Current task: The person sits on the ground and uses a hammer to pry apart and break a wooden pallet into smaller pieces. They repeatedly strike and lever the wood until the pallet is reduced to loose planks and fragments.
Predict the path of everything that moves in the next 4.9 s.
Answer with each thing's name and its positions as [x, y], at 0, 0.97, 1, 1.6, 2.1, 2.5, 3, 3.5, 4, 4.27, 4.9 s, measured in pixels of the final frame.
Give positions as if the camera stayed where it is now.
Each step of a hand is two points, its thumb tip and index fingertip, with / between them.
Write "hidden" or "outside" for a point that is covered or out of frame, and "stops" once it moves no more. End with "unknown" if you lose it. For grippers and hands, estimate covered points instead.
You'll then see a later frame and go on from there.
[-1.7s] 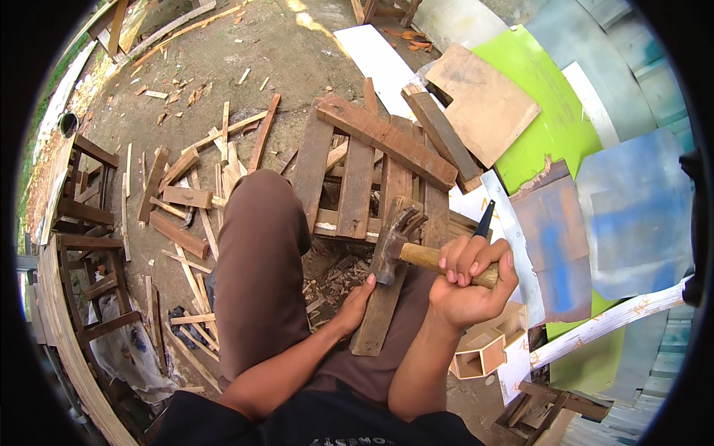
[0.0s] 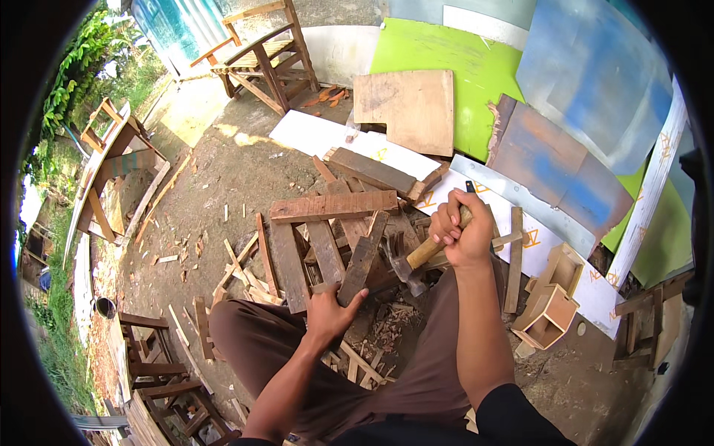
claw hammer with wooden handle: [426, 251] [431, 244] [431, 244] [412, 245] [402, 262] [444, 286] [429, 298] [441, 335] [441, 318] [443, 307] [418, 329]
dark wooden plank with nails: [360, 265] [360, 282] [360, 282] [376, 291] [399, 293] [405, 300] [416, 304] [419, 308] [412, 303] [351, 287] [350, 277]
left hand: [364, 291]/[342, 291] [362, 290]/[350, 303] [362, 290]/[352, 302] [365, 290]/[385, 304] [385, 298]/[406, 309] [403, 309]/[412, 310] [402, 318]/[421, 318] [398, 323]/[419, 322] [395, 315]/[415, 320] [338, 310]/[373, 307] [330, 285]/[353, 300]
right hand: [458, 190]/[457, 225] [488, 180]/[481, 212] [488, 180]/[482, 213] [465, 193]/[452, 226] [446, 229]/[421, 232] [463, 300]/[458, 292] [423, 310]/[432, 288] [432, 343]/[438, 315] [439, 337]/[444, 305] [441, 327]/[441, 293] [414, 337]/[410, 319]

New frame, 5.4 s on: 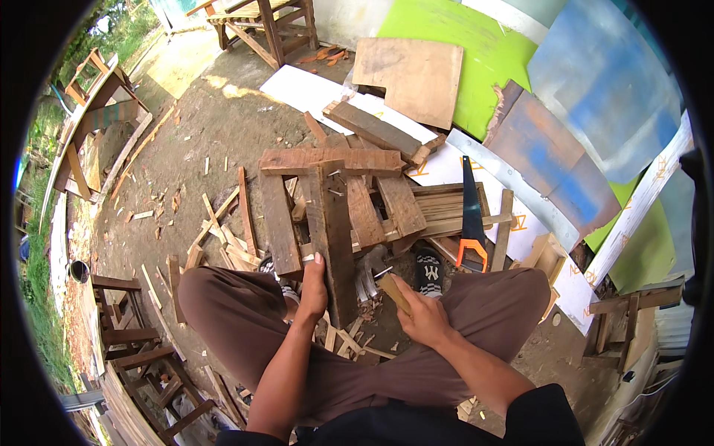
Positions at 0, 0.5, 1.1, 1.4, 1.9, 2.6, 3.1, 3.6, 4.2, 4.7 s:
claw hammer with wooden handle: [390, 290] [411, 270] [419, 313] [422, 304] [425, 308] [432, 303] [436, 297] [415, 291] [413, 300] [408, 302]
dark wooden plank with nails: [332, 241] [348, 245] [370, 271] [367, 272] [374, 277] [378, 278] [393, 288] [385, 280] [398, 291] [391, 287]
left hand: [312, 252]/[336, 258] [325, 253]/[351, 265] [361, 278]/[361, 287] [360, 280]/[360, 288] [365, 284]/[366, 287] [369, 285]/[368, 292] [379, 285]/[388, 301] [373, 281]/[379, 309] [378, 287]/[385, 313] [370, 285]/[373, 313]
right hand: [399, 310]/[395, 273] [408, 290]/[418, 250] [429, 315]/[404, 301] [438, 311]/[412, 303] [442, 312]/[413, 304] [449, 306]/[427, 313] [440, 311]/[426, 287] [415, 299]/[410, 284] [409, 310]/[411, 291] [404, 312]/[406, 291]

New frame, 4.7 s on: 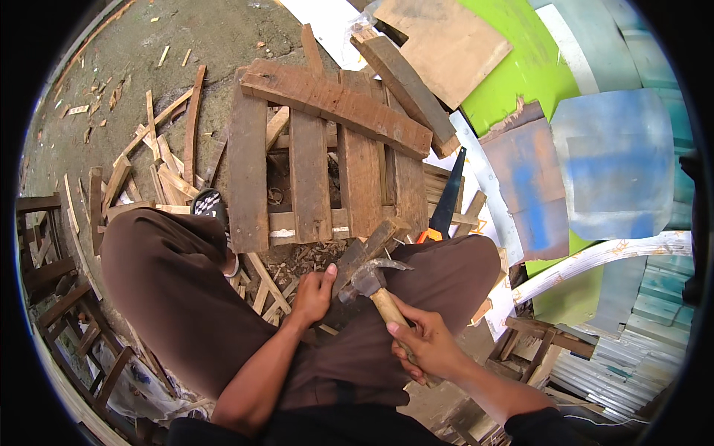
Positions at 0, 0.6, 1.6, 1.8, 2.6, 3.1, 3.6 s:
claw hammer with wooden handle: [390, 312] [431, 329] [385, 312] [406, 314] [325, 178] [332, 175] [343, 183]
dark wooden plank with nails: [355, 270] [359, 264] [354, 250] [355, 248] [343, 244] stops
reddish-brown wooden beam: [337, 106] [337, 106] [337, 106] [337, 106] [368, 84] [535, 132] [549, 128]
left hand: [335, 264]/[326, 291] [339, 259]/[343, 280] [348, 248]/[347, 237] [353, 246]/[348, 242] [324, 229]/[351, 238] [326, 228]/[352, 242] [327, 231]/[346, 241]
right hand: [389, 328]/[386, 293] [480, 313]/[429, 287] [430, 307]/[406, 323] [502, 282]/[404, 281] [413, 156]/[433, 120] [495, 199]/[511, 138] [486, 228]/[513, 146]

